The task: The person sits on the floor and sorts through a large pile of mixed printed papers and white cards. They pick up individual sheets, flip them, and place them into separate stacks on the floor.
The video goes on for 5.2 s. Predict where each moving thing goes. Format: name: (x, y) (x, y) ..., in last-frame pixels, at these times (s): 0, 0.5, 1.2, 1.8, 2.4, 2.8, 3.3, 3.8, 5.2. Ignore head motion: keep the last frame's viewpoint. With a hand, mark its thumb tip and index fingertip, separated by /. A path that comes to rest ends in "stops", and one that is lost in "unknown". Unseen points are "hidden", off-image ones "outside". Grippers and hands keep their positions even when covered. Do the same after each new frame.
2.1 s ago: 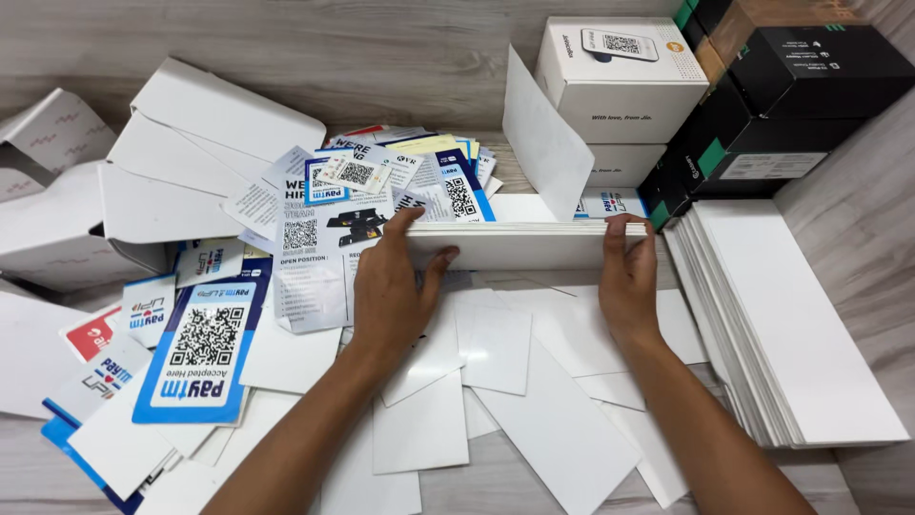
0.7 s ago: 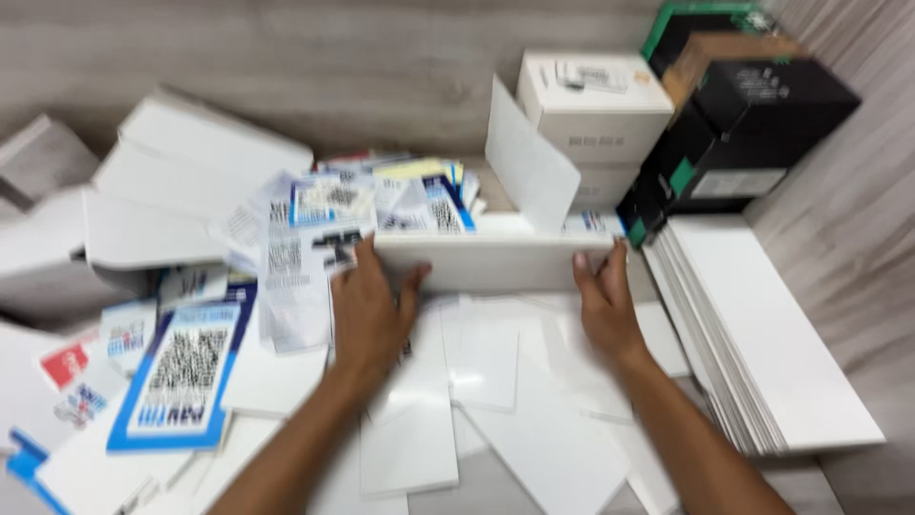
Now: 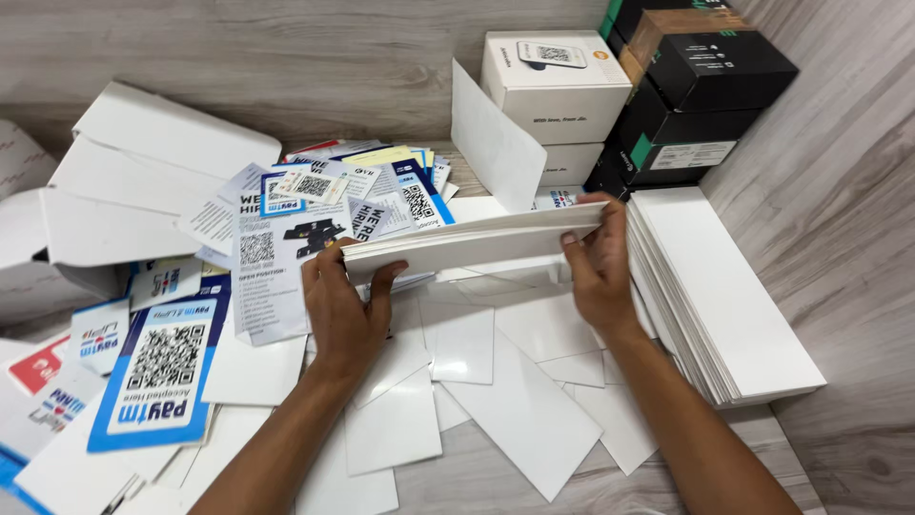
bundle of long white cards: (475, 240) (503, 217) (555, 188) (545, 188) (476, 242) (488, 260) (499, 264) (490, 265) (480, 268)
left hand: (393, 264)/(355, 242) (428, 287)/(396, 269) (523, 273)/(475, 202) (528, 286)/(522, 245) (497, 267)/(518, 264) (498, 272)/(517, 272) (511, 298)/(512, 278) (507, 288)/(509, 274) (506, 279)/(511, 267)
right hand: (564, 239)/(578, 200) (567, 235)/(564, 221) (573, 232)/(625, 175) (542, 263)/(562, 214) (478, 318)/(496, 251) (517, 306)/(544, 252) (542, 317)/(575, 249) (699, 322)/(730, 287) (500, 349)/(519, 278)

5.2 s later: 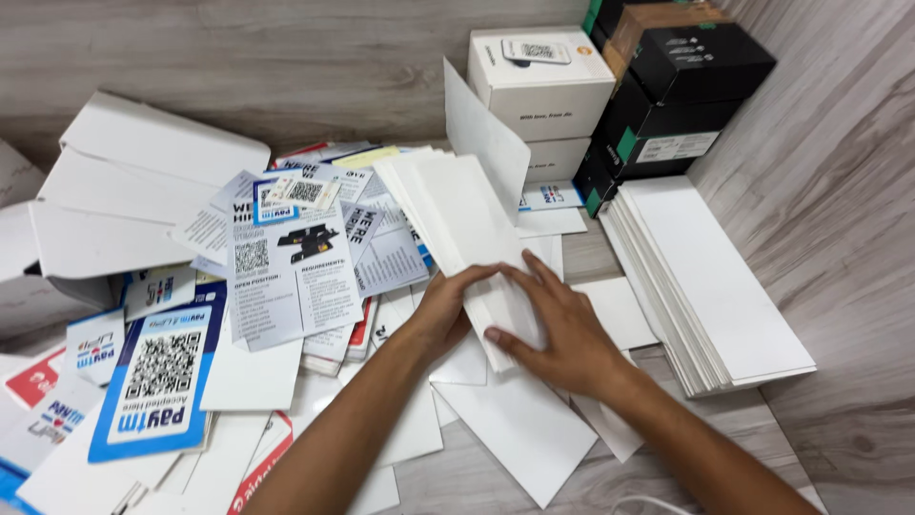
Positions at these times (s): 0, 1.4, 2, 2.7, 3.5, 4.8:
bundle of long white cards: (465, 257) (465, 257) (475, 250) (469, 246) (470, 218) (719, 260)
left hand: (490, 267)/(496, 254) (507, 288)/(502, 261) (510, 298)/(523, 258) (510, 290)/(522, 253) (525, 298)/(520, 274) (542, 293)/(552, 297)
right hand: (487, 337)/(504, 266) (539, 321)/(561, 249) (698, 335)/(724, 295) (666, 299)/(706, 262) (490, 350)/(519, 261) (700, 298)/(702, 278)

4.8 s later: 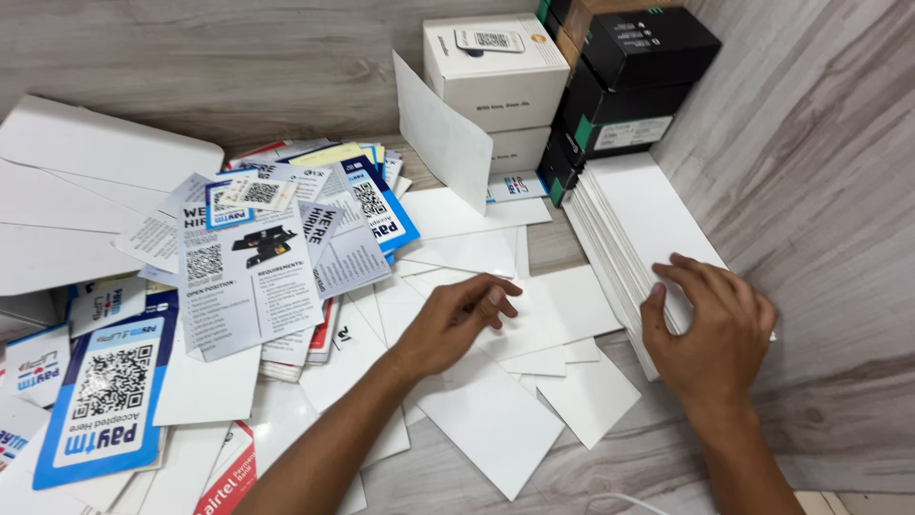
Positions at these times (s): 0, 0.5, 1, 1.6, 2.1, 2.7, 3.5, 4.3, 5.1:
small blue Paytm card bundle: (515, 186) (515, 186) (515, 186) (515, 186) (515, 186) (523, 206) (487, 269) (495, 289) (470, 283)
curved white backing sheet: (443, 134) (443, 134) (443, 134) (443, 134) (443, 134) (422, 152) (435, 150) stops
left hand: (504, 291)/(516, 294) (503, 307)/(503, 297) (483, 300)/(465, 263) (498, 294)/(463, 231) (491, 264)/(502, 224) (528, 224)/(507, 187) (497, 272)/(477, 252) (493, 297)/(492, 279) (501, 299)/(457, 261)
right hand: (657, 288)/(659, 269) (517, 292)/(509, 253) (515, 292)/(515, 253) (509, 292)/(500, 260) (506, 292)/(501, 268) (506, 295)/(503, 269) (484, 325)/(515, 232) (472, 329)/(502, 257) (469, 339)/(492, 255)

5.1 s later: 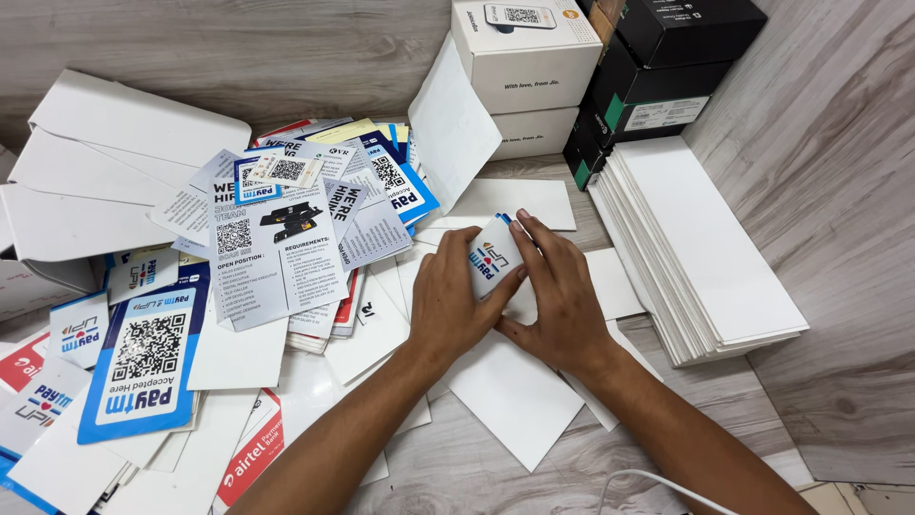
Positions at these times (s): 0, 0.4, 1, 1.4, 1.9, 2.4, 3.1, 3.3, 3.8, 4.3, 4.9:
small blue Paytm card bundle: (492, 257) (499, 268) (492, 269) (490, 277) (508, 287) (671, 409) (708, 395) (716, 394) (728, 383) stops
wide blank white card: (512, 395) (512, 395) (512, 395) (512, 395) (512, 395) (499, 399) (466, 377) (465, 364) (469, 372) stops
blank white card: (603, 379) (603, 379) (603, 379) (603, 379) (603, 379) (618, 375) (563, 331) (557, 319) (564, 327) (564, 327) hidden
blank white card: (603, 286) (603, 286) (603, 286) (603, 286) (603, 286) (575, 288) (551, 280) (548, 271) (556, 272) stops
left hand: (524, 275)/(479, 236) (521, 294)/(494, 236) (514, 282)/(488, 242) (499, 279)/(506, 285) (489, 270)/(496, 293) (626, 415)/(626, 323) (557, 337)/(556, 276) (547, 323)/(542, 264) (553, 326)/(547, 266) (550, 319)/(528, 261) (368, 211)/(308, 166)
right hand: (489, 315)/(516, 229) (505, 313)/(514, 228) (483, 318)/(510, 239) (478, 333)/(495, 253) (490, 329)/(514, 229) (639, 435)/(682, 369) (676, 402)/(724, 370) (689, 410)/(730, 370) (710, 414)/(744, 392) (637, 406)/(648, 367) (479, 310)/(489, 267)

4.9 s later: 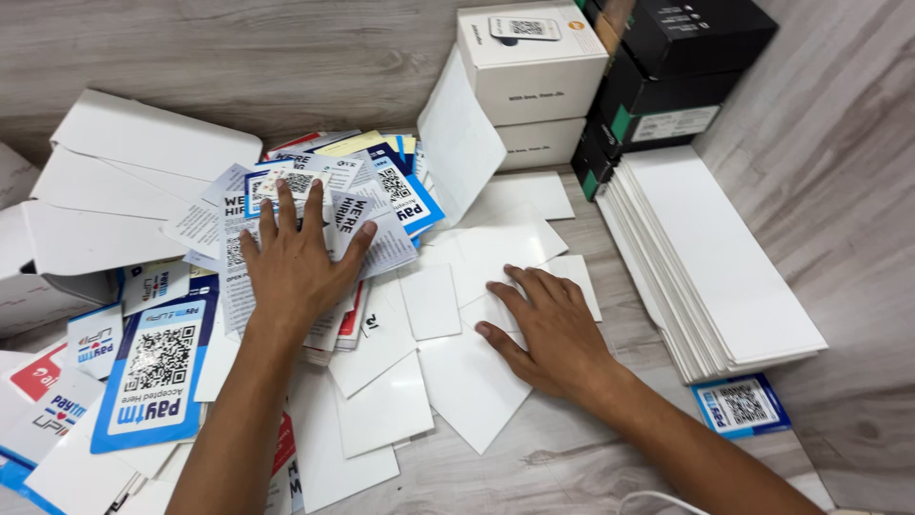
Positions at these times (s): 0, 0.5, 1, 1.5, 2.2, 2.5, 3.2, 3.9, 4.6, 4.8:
small QR card bundle with white top card: (286, 189) (285, 189) (307, 197) (319, 168) (478, 318) (474, 316) (480, 334) (485, 332) (477, 341) (475, 341)
left hand: (373, 231)/(315, 186) (315, 197)/(251, 193) (321, 217)/(278, 193) (323, 200)/(284, 164) (496, 333)/(458, 288) (490, 331)/(441, 279) (415, 346)/(483, 308) (449, 318)/(504, 338) (453, 326)/(493, 308) (445, 322)/(494, 312)
right hand: (483, 329)/(493, 285) (494, 331)/(499, 293) (495, 332)/(499, 292) (495, 333)/(499, 293) (489, 363)/(507, 279) (488, 359)/(511, 295) (483, 373)/(499, 303) (479, 375)/(494, 293) (470, 384)/(484, 301) (469, 380)/(480, 300)

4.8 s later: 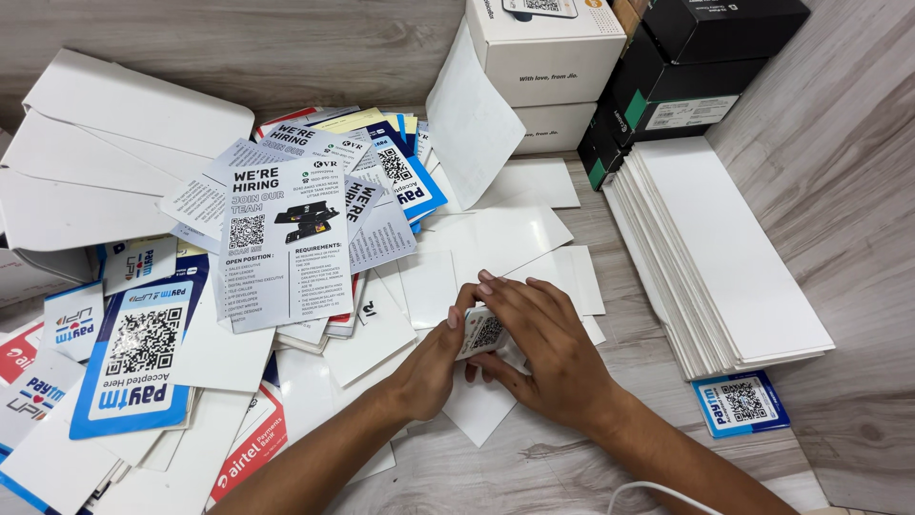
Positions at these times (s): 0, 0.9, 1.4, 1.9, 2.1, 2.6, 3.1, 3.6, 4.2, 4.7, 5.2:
small QR card bundle with white top card: (482, 330) (479, 349) (698, 423) (740, 401) (747, 404) (744, 401) (750, 395) (749, 407) stops
We're Hiring flyer: (289, 242) (289, 242) (289, 242) (289, 242) (289, 242) (289, 242) (289, 242) (289, 242) (276, 231) (349, 225) (332, 193)
We're Hiring flyer: (372, 216) (372, 216) (372, 216) (372, 216) (372, 216) (372, 216) (372, 216) (372, 216) (372, 216) (248, 268) (254, 276)
left hand: (450, 310)/(498, 300) (458, 330)/(508, 287) (522, 356)/(534, 304) (542, 368)/(546, 327) (575, 398)/(580, 356) (692, 431)/(674, 390) (694, 434)/(695, 384) (513, 303)/(503, 256) (314, 242)/(224, 195) (364, 220)/(367, 174) (392, 219)/(380, 163)
right hand: (471, 369)/(487, 287) (490, 367)/(489, 308) (714, 453)/(684, 382) (776, 442)/(748, 374) (729, 448)/(770, 388) (716, 434)/(773, 384) (721, 434)/(775, 395) (584, 395)/(608, 350) (476, 296)/(486, 262) (479, 302)/(485, 269) (476, 323)/(495, 258)

